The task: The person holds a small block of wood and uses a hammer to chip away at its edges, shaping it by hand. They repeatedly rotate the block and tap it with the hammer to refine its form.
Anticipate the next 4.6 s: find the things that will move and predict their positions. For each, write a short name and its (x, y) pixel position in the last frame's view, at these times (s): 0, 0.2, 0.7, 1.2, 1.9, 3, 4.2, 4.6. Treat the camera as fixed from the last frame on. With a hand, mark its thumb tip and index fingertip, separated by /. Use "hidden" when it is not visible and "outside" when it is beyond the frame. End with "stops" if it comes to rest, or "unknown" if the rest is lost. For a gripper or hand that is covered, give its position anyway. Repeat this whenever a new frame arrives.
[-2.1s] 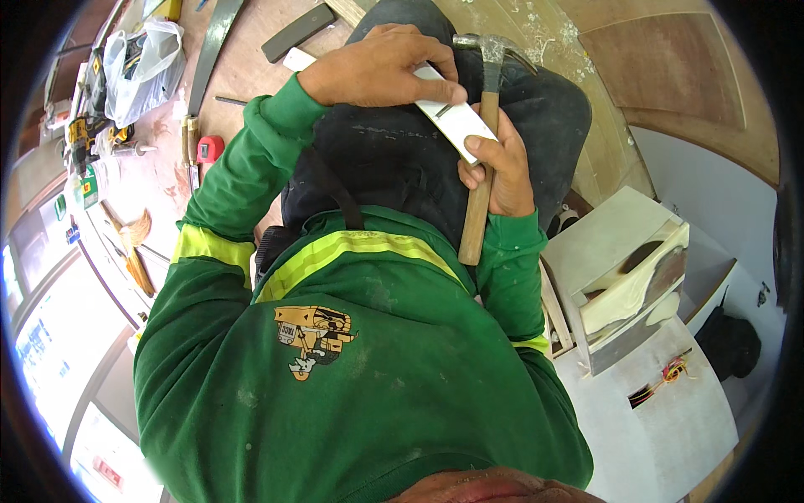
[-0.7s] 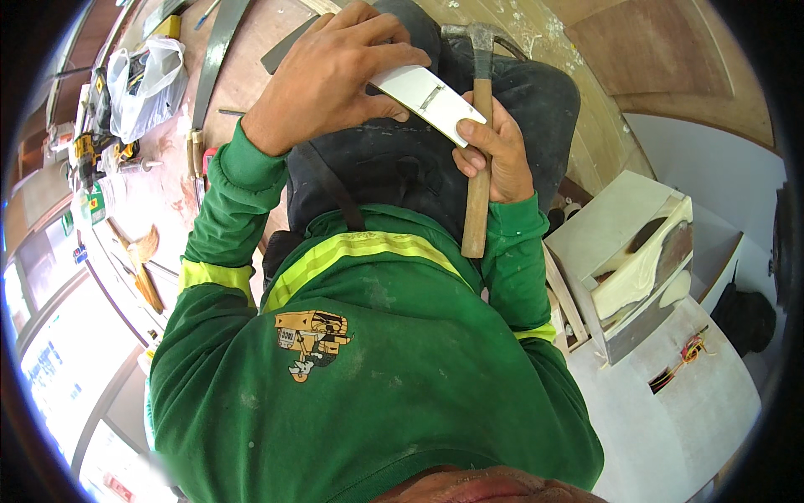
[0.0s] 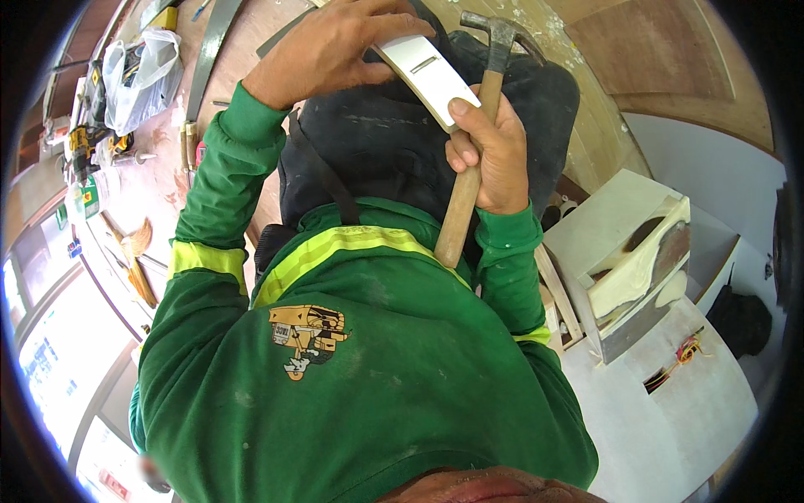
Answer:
wooden hand plane with white sole: (420, 65) (415, 62) (415, 64) (423, 65) (438, 31) (420, 23) (411, 23) (405, 22)
claw hammer with wooden handle: (482, 121) (476, 120) (467, 121) (472, 123) (489, 107) (473, 74) (462, 84) (459, 83)
left hand: (389, 68)/(428, 26) (381, 53)/(431, 22) (406, 46)/(434, 29) (414, 45)/(446, 32) (428, 42)/(463, 7) (417, 52)/(451, 10) (406, 46)/(442, 7) (408, 52)/(438, 7)
right hand: (457, 101)/(466, 94) (446, 100)/(459, 94) (434, 105)/(446, 100) (438, 106)/(452, 99) (472, 49)/(460, 58) (453, 28)/(450, 49) (435, 30)/(438, 46) (427, 31)/(435, 48)

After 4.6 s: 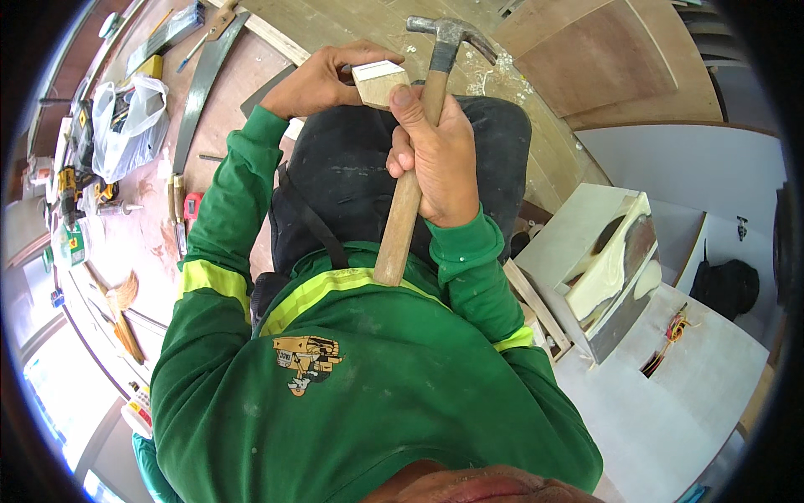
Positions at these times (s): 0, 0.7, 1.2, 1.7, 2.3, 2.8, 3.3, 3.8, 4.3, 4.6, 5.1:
wooden hand plane with white sole: (378, 79) (378, 80) (357, 44) (304, 19) (315, 15) (339, 19) (407, 129) (400, 109) (392, 103) (310, 42) (308, 39)
claw hammer with wooden handle: (426, 128) (428, 123) (452, 107) (416, 93) (592, 173) (499, 93) (488, 99) (467, 73) (446, 58) (435, 77) (386, 93)
left hand: (380, 105)/(403, 63) (381, 105)/(403, 61) (380, 77)/(392, 49) outside outside (373, 25)/(388, 26) (418, 143)/(416, 112) (414, 132)/(415, 101) (409, 128)/(408, 99) (324, 20)/(335, 26) (284, 15)/(298, 20)
right hand: (400, 87)/(404, 100) (397, 87)/(402, 102) (446, 75)/(427, 84) (397, 112)/(410, 109) (452, 151)/(456, 147) (470, 102)/(457, 108) (468, 108)/(449, 112) (438, 70)/(436, 86) (420, 61)/(422, 77) (409, 94)/(413, 104) (375, 107)/(391, 109)

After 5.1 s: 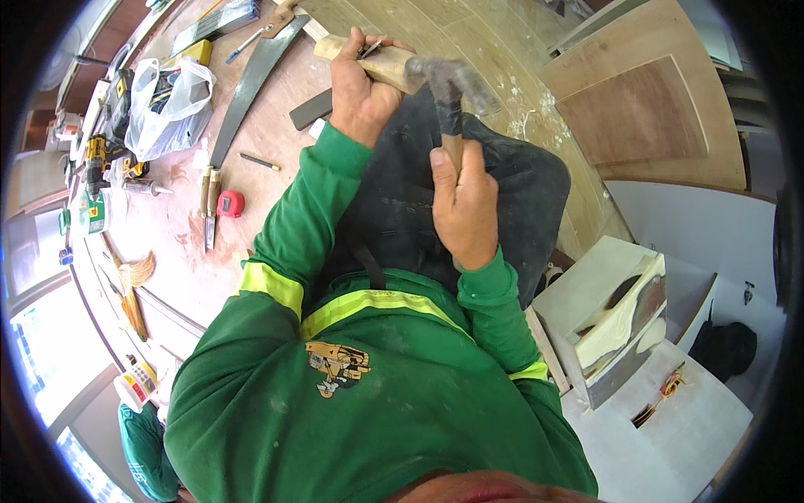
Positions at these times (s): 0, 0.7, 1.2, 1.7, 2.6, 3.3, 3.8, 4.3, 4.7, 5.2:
wooden hand plane with white sole: (373, 62) (374, 54) (449, 161) (445, 148) (443, 145) (437, 143) (432, 147) (441, 140) (441, 139) (434, 76)
claw hammer with wooden handle: (452, 141) (535, 149) (507, 160) (500, 141) (500, 139) (490, 138) (486, 146) (498, 136) (498, 133) (554, 112)
left hand: (352, 31)/(367, 41) (418, 59)/(412, 65) (458, 177)/(462, 152) (455, 172)/(458, 144) (430, 125)/(454, 125) (437, 132)/(449, 137) (430, 127)/(444, 135) (426, 126)/(445, 131) (426, 128)/(445, 129) (447, 60)/(459, 79)
right hand: (441, 154)/(453, 157) (516, 151)/(508, 156) (479, 171)/(477, 167) (468, 148)/(472, 151) (465, 150)/(472, 153) (457, 144)/(463, 144) (448, 154)/(460, 154) (466, 143)/(470, 146) (467, 142)/(471, 142) (541, 107)/(532, 119)

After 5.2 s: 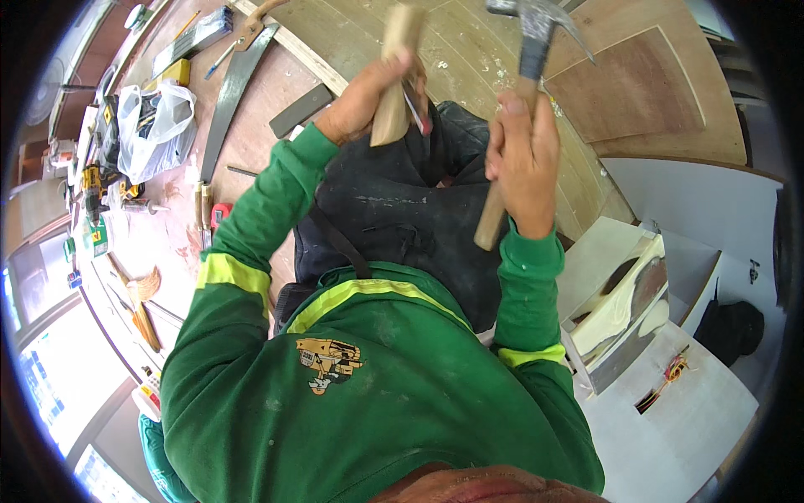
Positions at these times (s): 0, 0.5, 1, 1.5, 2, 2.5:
wooden hand plane with white sole: (397, 75) (373, 65) (355, 84) (429, 194) (446, 188) (446, 182)
claw hammer with wooden handle: (523, 101) (470, 158) (496, 173) (499, 212) (504, 204) (501, 198)
left hand: (406, 59)/(426, 75) (367, 22)/(381, 31) (356, 45)/(379, 63) (422, 228)/(446, 169) (441, 218)/(461, 179) (443, 211)/(461, 174)
right hand: (506, 98)/(501, 109) (459, 184)/(482, 179) (462, 187)/(489, 184) (436, 249)/(465, 184) (444, 218)/(473, 181) (442, 208)/(472, 174)

